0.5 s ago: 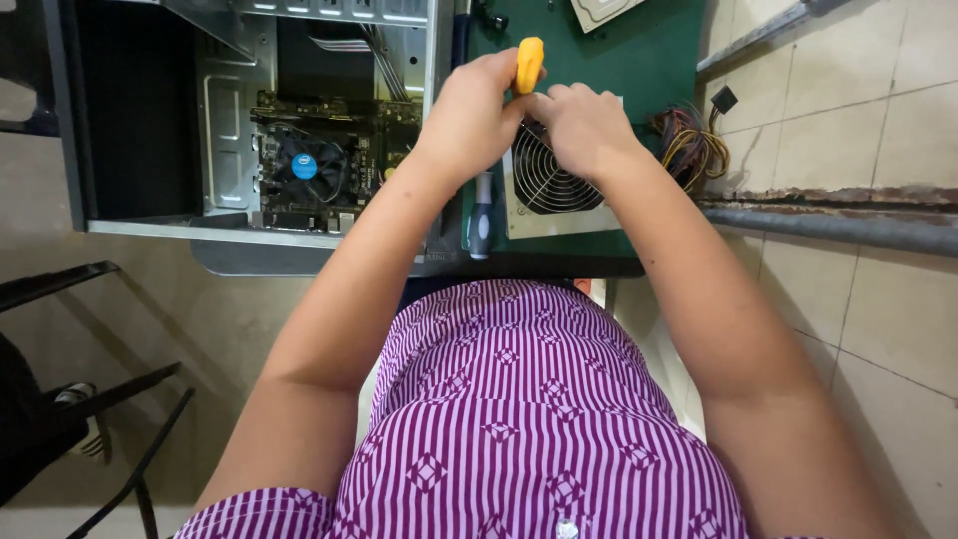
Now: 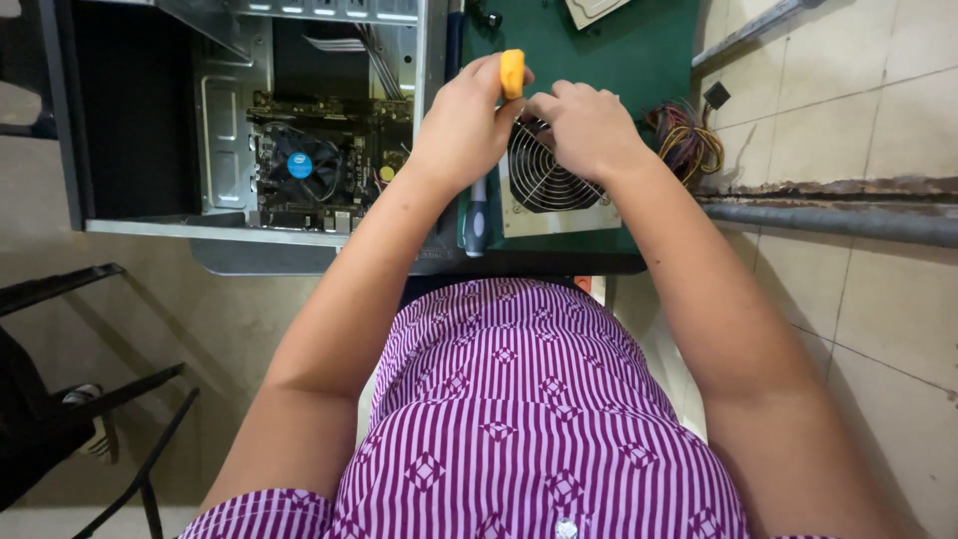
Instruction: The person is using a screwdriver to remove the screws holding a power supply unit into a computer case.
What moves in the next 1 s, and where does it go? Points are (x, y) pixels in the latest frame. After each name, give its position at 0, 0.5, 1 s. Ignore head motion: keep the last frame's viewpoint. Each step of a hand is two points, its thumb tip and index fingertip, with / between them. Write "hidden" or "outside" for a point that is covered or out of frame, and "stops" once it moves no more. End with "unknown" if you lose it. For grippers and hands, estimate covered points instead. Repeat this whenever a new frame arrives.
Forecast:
yellow-handled screwdriver: (512, 76) (516, 37) (515, 73)
left hand: (515, 101)/(523, 78) (511, 76)/(503, 42) (494, 99)/(489, 85)
right hand: (544, 132)/(535, 113) (626, 142)/(625, 118) (636, 194)/(671, 195)

